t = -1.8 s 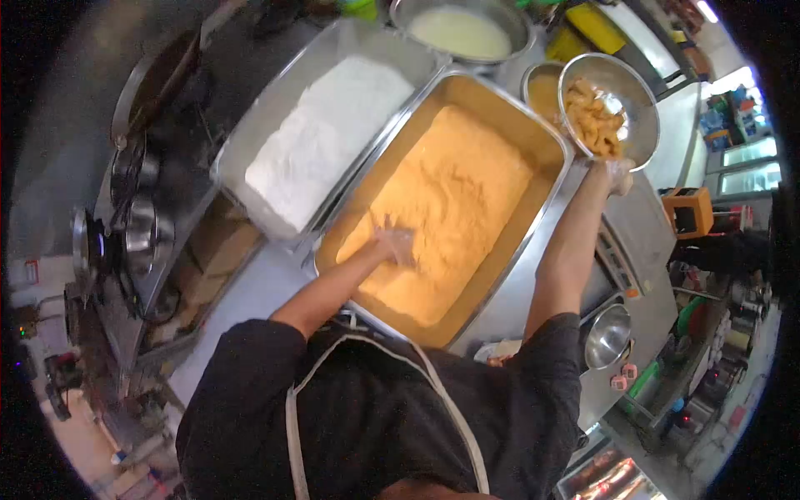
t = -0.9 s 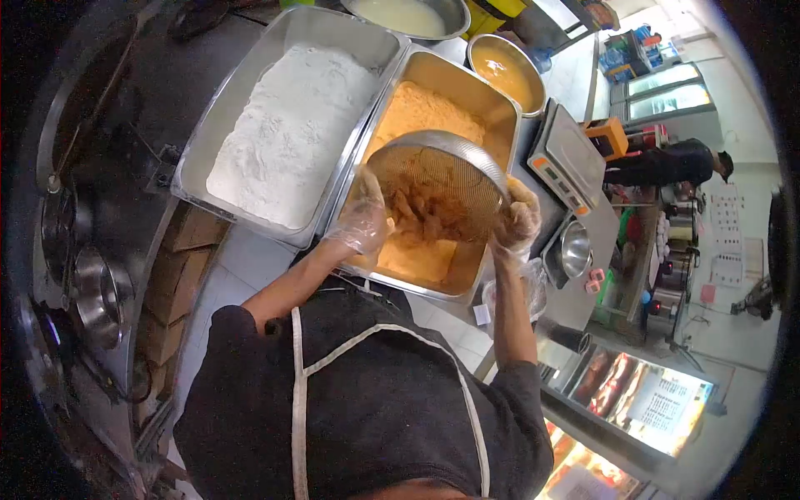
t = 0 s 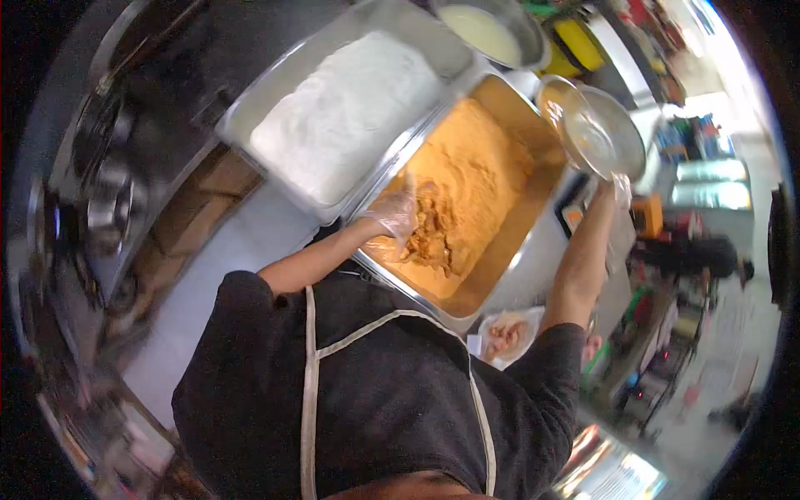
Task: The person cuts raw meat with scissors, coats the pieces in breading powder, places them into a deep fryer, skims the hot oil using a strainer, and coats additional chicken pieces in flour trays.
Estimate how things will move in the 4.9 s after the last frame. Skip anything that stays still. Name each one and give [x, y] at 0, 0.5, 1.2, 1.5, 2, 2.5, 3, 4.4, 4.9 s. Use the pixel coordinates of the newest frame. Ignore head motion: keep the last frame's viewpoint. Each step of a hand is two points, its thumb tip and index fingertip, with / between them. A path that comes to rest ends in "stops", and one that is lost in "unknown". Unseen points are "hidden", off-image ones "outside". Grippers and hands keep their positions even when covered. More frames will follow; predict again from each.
round metal mesh strainer: [600, 132] [570, 121] stops
bunch of chicken pieces: [429, 230] [429, 230] [437, 242] [443, 241] [436, 254] [432, 242] [428, 261] [448, 241] [445, 231]
left hand: [405, 219]/[404, 174] [428, 192]/[422, 172] [439, 208]/[435, 205] [432, 211]/[442, 200] [444, 217]/[451, 215] [450, 199]/[456, 198] [446, 219]/[443, 219] [446, 212]/[452, 207] [434, 199]/[429, 176]
right hand: [609, 172]/[611, 178] [558, 170]/[558, 168] [461, 225]/[451, 226] [469, 219]/[462, 215] [452, 236]/[449, 229] [451, 215]/[449, 214] [438, 237]/[437, 226] [447, 227]/[456, 206] [466, 200]/[481, 201]

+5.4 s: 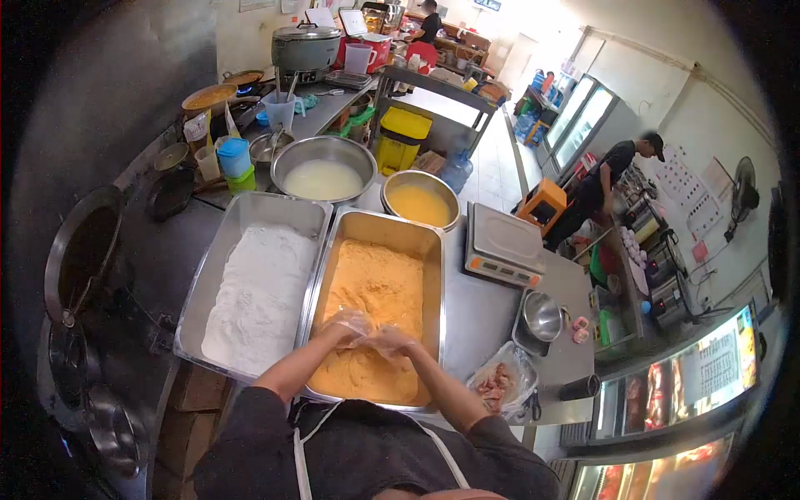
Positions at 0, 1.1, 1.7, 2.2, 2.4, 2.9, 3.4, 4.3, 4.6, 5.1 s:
bunch of chicken pieces: [368, 356] [366, 364] [370, 367] [369, 354] [371, 365] [366, 377] [375, 355] [371, 356] [373, 358] [369, 366]
left hand: [359, 330]/[359, 328] [350, 354]/[358, 351] [365, 337]/[368, 331] [365, 316]/[362, 316] [363, 315]/[371, 317] [375, 347]/[373, 349] [367, 332]/[361, 334] [348, 336]/[356, 315] [347, 342]/[357, 325] [359, 350]/[357, 340]
right hand: [369, 345]/[376, 333] [383, 362]/[377, 363] [370, 345]/[367, 345] [368, 328]/[372, 327] [374, 336]/[377, 335] [361, 361]/[373, 344] [382, 342]/[383, 331] [386, 342]/[385, 320] [385, 337]/[381, 321] [373, 360]/[373, 335]

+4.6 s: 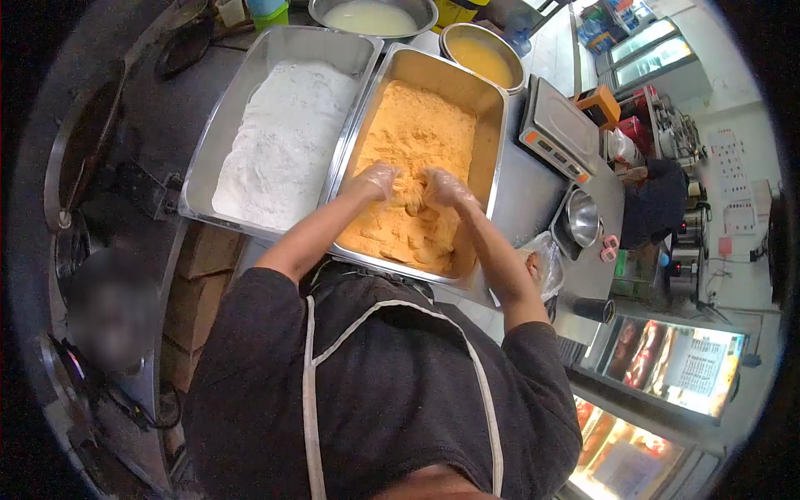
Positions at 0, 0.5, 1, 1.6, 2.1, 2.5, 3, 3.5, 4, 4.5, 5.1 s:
bunch of chicken pieces: [409, 215] [403, 224] [403, 232] [402, 238] [413, 231] [406, 231] [408, 224] [404, 233] [415, 198] [418, 196] [407, 202]
left hand: [384, 192]/[398, 174] [395, 204]/[394, 191] [379, 219]/[383, 205] [387, 220]/[384, 213] [423, 200]/[423, 183] [397, 204]/[389, 204] [398, 196]/[405, 191] [398, 226]/[402, 221] [403, 178]/[408, 180] [402, 172]/[397, 149] [397, 181]/[387, 176]
right hand: [425, 193]/[422, 174] [410, 217]/[414, 188] [421, 216]/[419, 199] [413, 247]/[411, 233] [416, 220]/[425, 214] [419, 226]/[422, 205] [417, 224]/[424, 199] [405, 253]/[399, 225] [411, 209]/[432, 179] [450, 190]/[462, 174] [426, 201]/[426, 192]

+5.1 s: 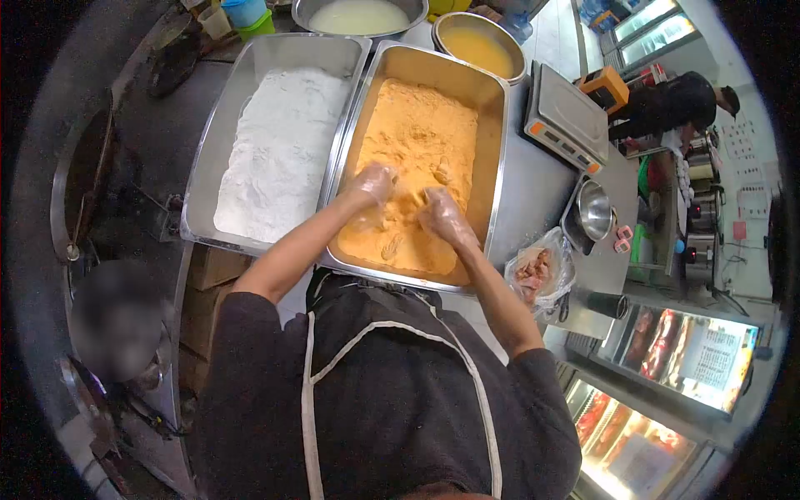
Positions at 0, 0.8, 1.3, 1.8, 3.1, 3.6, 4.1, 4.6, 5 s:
bunch of chicken pieces: [408, 209] [411, 208] [424, 211] [426, 216] [406, 215] [449, 213] [463, 184] [437, 189] [260, 395]
handful of breaded chicken pieces: hidden hidden hidden hidden hidden hidden [414, 207] [275, 423] outside
left hand: [396, 188]/[385, 183] [394, 214]/[386, 179] [398, 211]/[393, 191] [396, 218]/[397, 199] [402, 203]/[398, 194] [405, 214]/[414, 195] [422, 239]/[402, 199] [260, 436]/[236, 397] outside
right hand: [426, 208]/[426, 198] [429, 175]/[437, 173] [444, 206]/[447, 192] [450, 205]/[453, 186] [400, 229]/[422, 201] [435, 197]/[425, 194] [465, 186]/[449, 186] [462, 239]/[445, 202] [261, 453]/[250, 445]

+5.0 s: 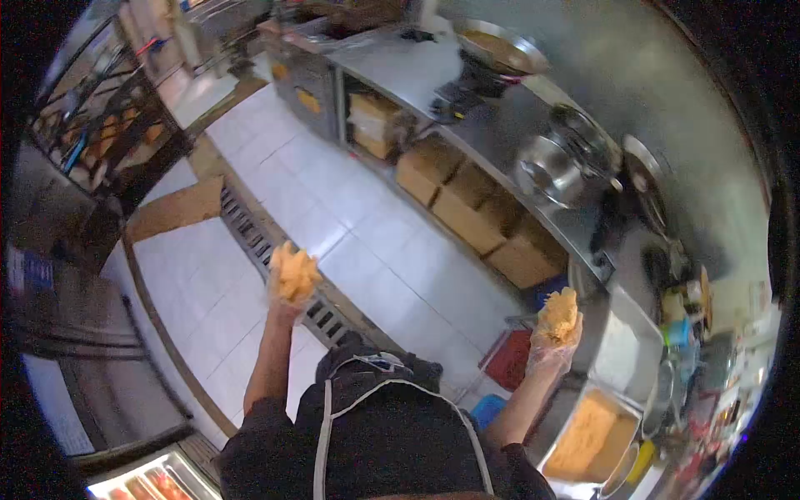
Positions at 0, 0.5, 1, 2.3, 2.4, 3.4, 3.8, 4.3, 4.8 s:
bunch of chicken pieces: [559, 315] [444, 173] [375, 43] [377, 31] [375, 30] [375, 30] [375, 30] [375, 30] hidden
handful of breaded chicken pieces: [295, 274] [197, 232] [188, 169] outside outside [380, 3] outside hidden hidden
left hand: [280, 263]/[296, 249] [179, 223]/[187, 213] [175, 155]/[185, 147] outside outside [378, 3]/[379, 1] outside outside [383, 124]/[381, 123]
right hand: [583, 318]/[574, 302] [439, 133]/[429, 129] [357, 13]/[351, 13] outside outside [377, 38]/[383, 42] [369, 33]/[375, 38] [283, 39]/[292, 45] [153, 190]/[168, 192]

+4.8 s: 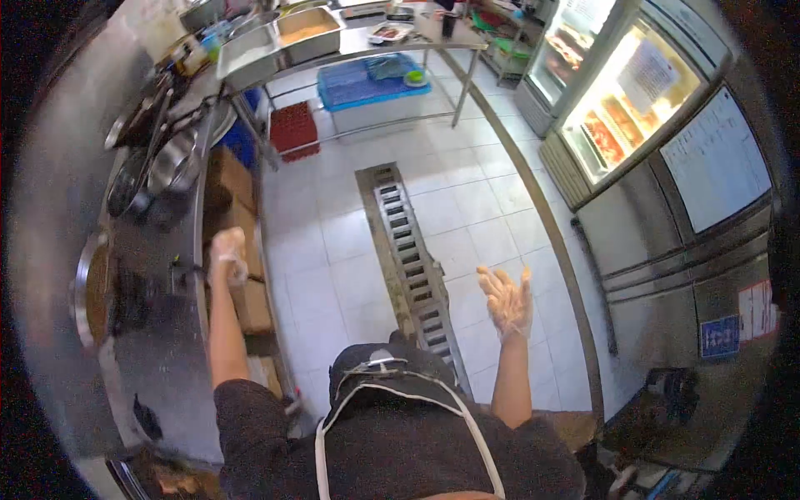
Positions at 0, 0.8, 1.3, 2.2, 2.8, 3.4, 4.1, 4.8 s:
left hand: [236, 234]/[237, 241] [346, 152]/[348, 161] [303, 147]/[296, 157] [300, 50]/[291, 46] [308, 55]/[307, 55] [299, 35]/[300, 35] [305, 52]/[306, 55] [305, 55]/[312, 56]
right hand: [527, 277]/[502, 270] [504, 286]/[499, 287] [475, 73]/[476, 78] [323, 54]/[323, 56] [321, 43]/[324, 46] [319, 28]/[319, 29] [319, 38]/[320, 38] [320, 38]/[324, 39]

